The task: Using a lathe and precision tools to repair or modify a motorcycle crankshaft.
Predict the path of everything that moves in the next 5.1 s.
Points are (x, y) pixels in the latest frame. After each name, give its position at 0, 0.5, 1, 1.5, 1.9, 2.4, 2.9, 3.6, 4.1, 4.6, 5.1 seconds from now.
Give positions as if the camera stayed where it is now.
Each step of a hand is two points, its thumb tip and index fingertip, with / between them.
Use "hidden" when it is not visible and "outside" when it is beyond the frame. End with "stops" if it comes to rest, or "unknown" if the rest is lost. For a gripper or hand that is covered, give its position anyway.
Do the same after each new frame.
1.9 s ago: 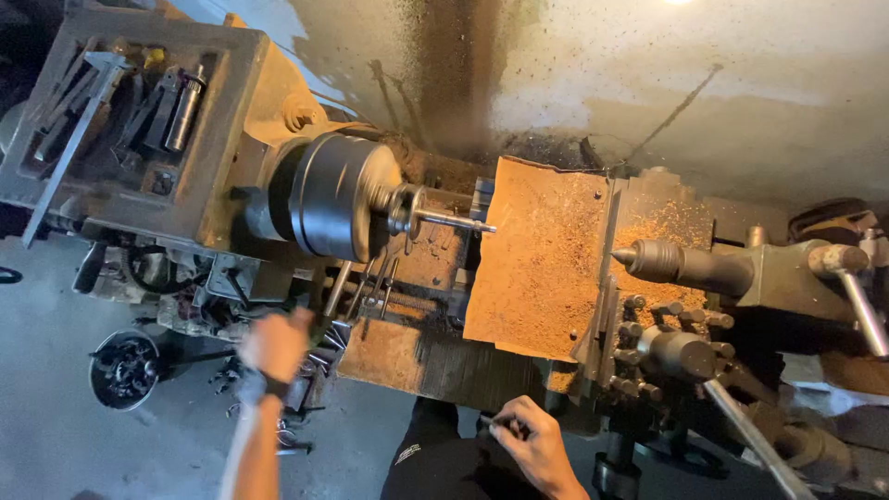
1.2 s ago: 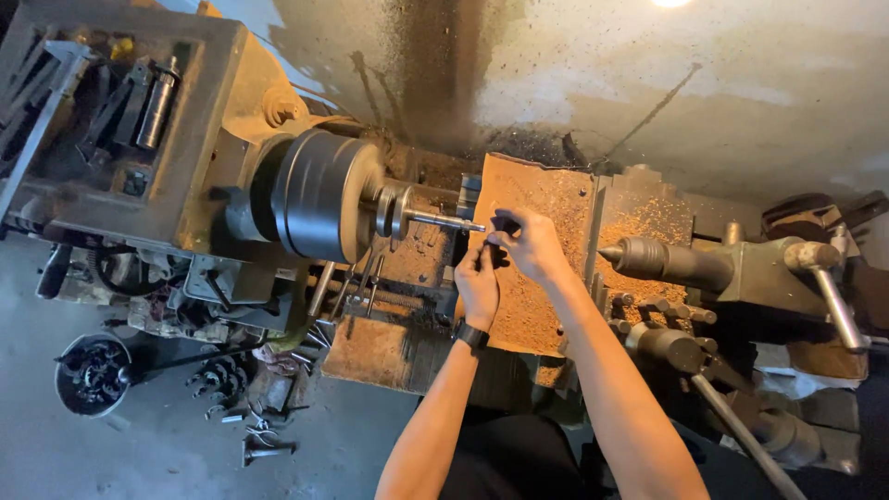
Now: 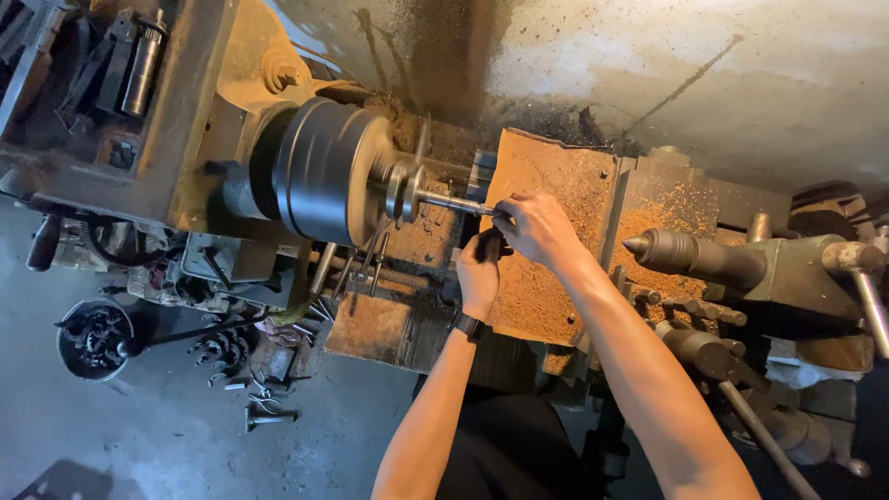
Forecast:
right hand: (498, 221)/(503, 216) (494, 219)/(505, 216) (497, 221)/(503, 216) (507, 218)/(512, 222) (504, 222)/(509, 222) (507, 221)/(512, 225) (503, 222)/(507, 221) (506, 227)/(504, 211) (498, 224)/(498, 211) (501, 220)/(509, 218) (512, 223)/(524, 183)

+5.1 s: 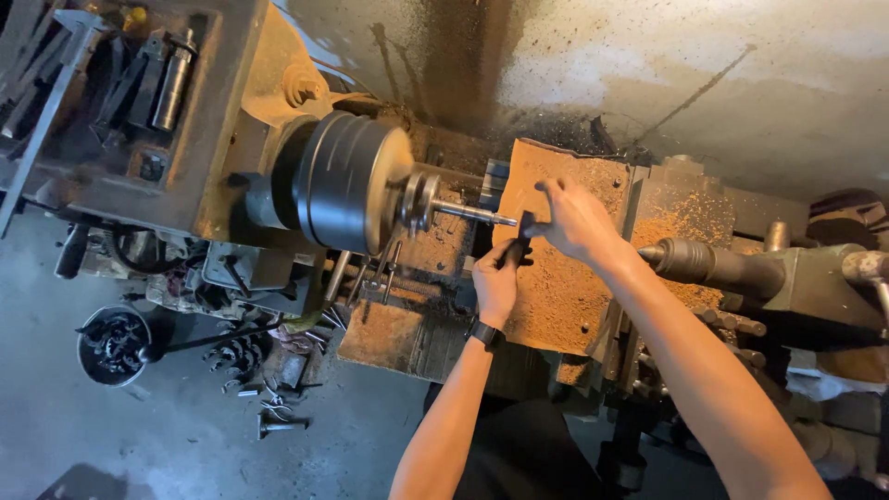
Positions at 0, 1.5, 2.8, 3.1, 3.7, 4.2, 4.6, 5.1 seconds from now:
right hand: (528, 230)/(540, 191) (518, 234)/(526, 231) (519, 233)/(527, 234) (525, 232)/(530, 233) (526, 231)/(521, 226) (521, 234)/(522, 224) (521, 235)/(523, 229) (524, 232)/(530, 233)

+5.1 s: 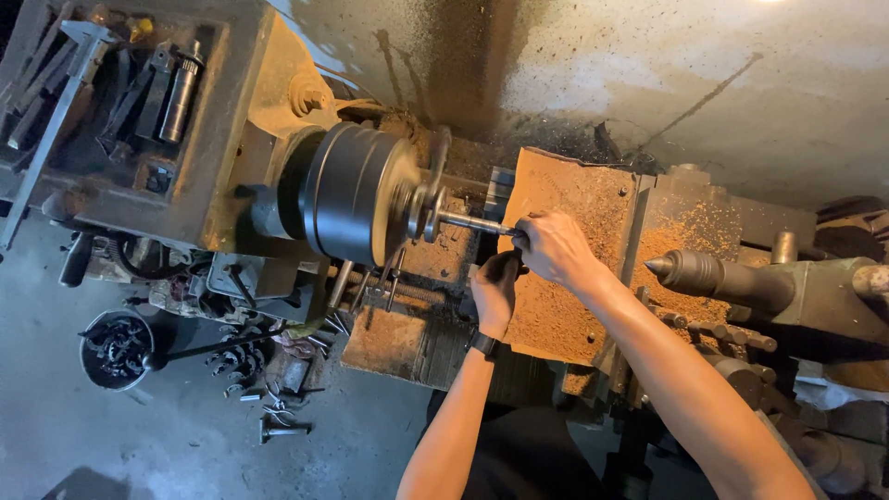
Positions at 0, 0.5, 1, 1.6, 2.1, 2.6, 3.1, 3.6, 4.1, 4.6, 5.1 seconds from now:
dark sandpaper strip: (518, 249) (518, 249) (527, 260) (510, 278) (511, 233) (512, 234) (510, 243) stops
left hand: (514, 260)/(516, 252) (514, 265)/(515, 256) (519, 269)/(519, 265) (501, 276)/(504, 262) (507, 240)/(511, 235) stops
right hand: (520, 239)/(526, 240) (524, 240)/(527, 240) (525, 251)/(548, 235) (515, 288)/(514, 252) (517, 209)/(517, 191) (512, 237)/(511, 221) (510, 237)/(514, 231) (510, 234)/(518, 228) (510, 231)/(521, 231) (518, 233)/(526, 236) (527, 231)/(531, 237)

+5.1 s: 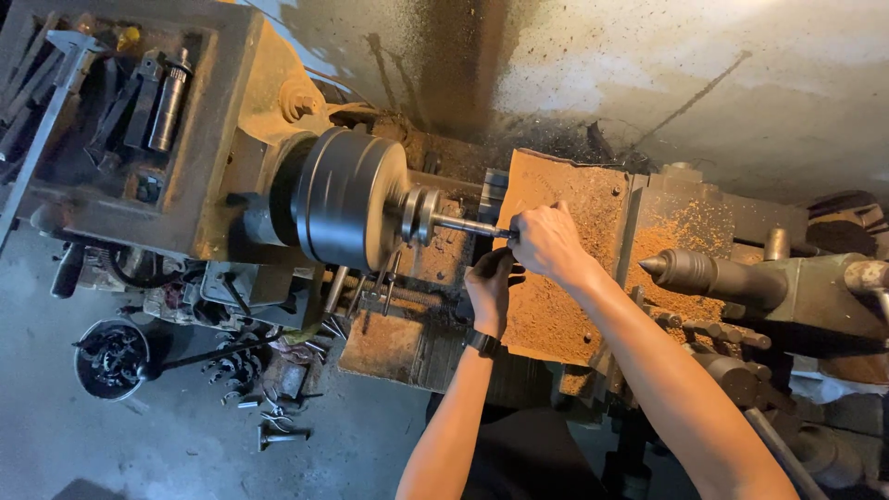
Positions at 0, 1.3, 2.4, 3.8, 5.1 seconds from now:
dark sandpaper strip: (508, 251) (512, 247) (511, 250) (513, 279) (521, 236)
left hand: (509, 255)/(511, 247) (508, 256)/(512, 250) (509, 256)/(511, 249) (510, 319)/(513, 322) (511, 243)/(517, 234)
right hand: (528, 241)/(532, 246) (517, 238)/(520, 235) (526, 244)/(531, 243) (539, 297)/(521, 291) (522, 236)/(521, 217)

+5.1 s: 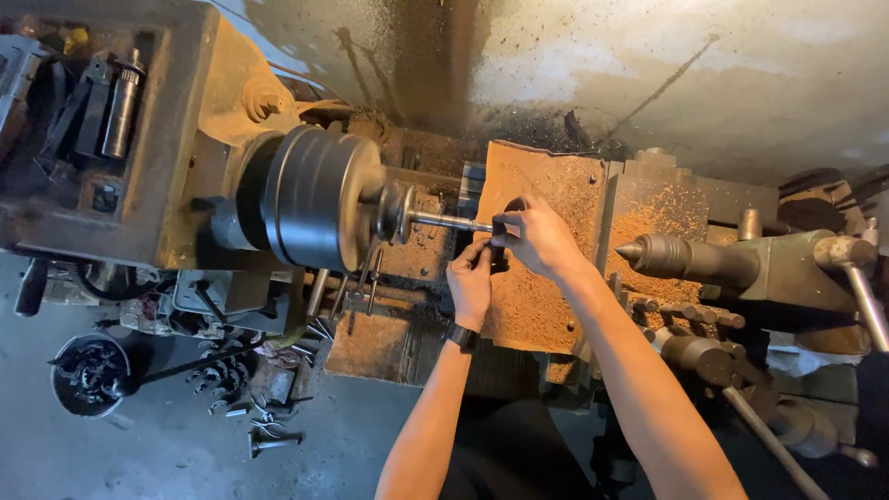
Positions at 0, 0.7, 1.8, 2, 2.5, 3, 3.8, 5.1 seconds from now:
dark sandpaper strip: (497, 239) (492, 244) (489, 238) (491, 240) (500, 242) (495, 243) (492, 246) (435, 332)
small black switch lever: (210, 303) (210, 303) (210, 303) (210, 303) (210, 303) (210, 303) (210, 303) (196, 250)
left hand: (488, 246)/(494, 237) (490, 246)/(497, 243) (493, 245)/(494, 237) (466, 246)/(491, 237) (501, 246)/(505, 243) (497, 251)/(499, 247) (495, 255)/(494, 246) (223, 249)/(182, 257)
right hand: (498, 239)/(496, 220) (495, 240)/(495, 232) (497, 230)/(504, 233) (507, 226)/(512, 237) (504, 230)/(498, 224) (497, 234)/(500, 231) (494, 238)/(506, 237) (420, 344)/(413, 292)

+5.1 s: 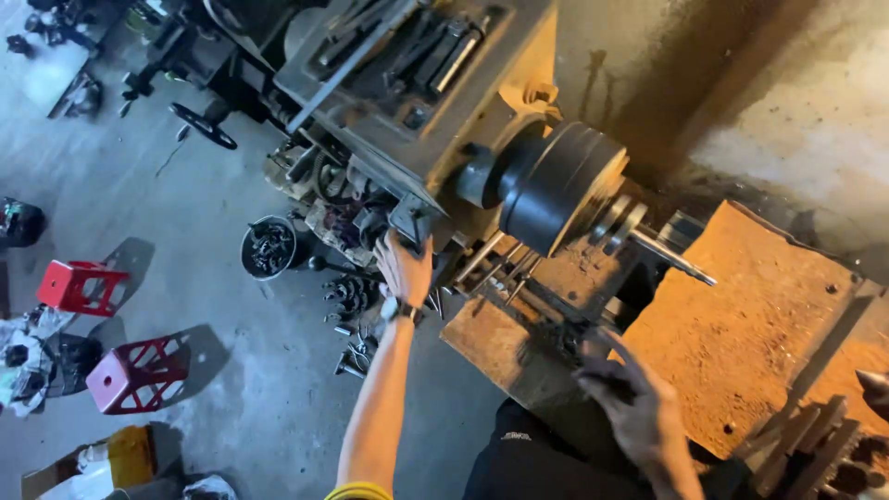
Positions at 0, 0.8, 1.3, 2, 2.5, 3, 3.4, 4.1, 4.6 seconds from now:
dark sandpaper strip: (606, 378) (428, 309) (455, 338) outside hidden hidden hidden hidden hidden
micrometer: hidden hidden hidden hidden hidden outside (708, 305) (683, 262) (678, 261)
small black switch lever: (415, 231) (361, 241) stops
left hand: (429, 238)/(399, 232) (431, 303)/(436, 308) (346, 43)/(321, 17) (596, 472)/(606, 464) (606, 481)/(611, 472) (736, 483)/(739, 459) (689, 342)/(695, 349) (668, 297)/(679, 306) (661, 297)/(672, 304)
right hand: (585, 383)/(598, 333) (451, 363)/(447, 343) (454, 343)/(460, 332) outside outside outside (705, 324)/(719, 300) (698, 240)/(696, 233) (695, 235)/(694, 223)

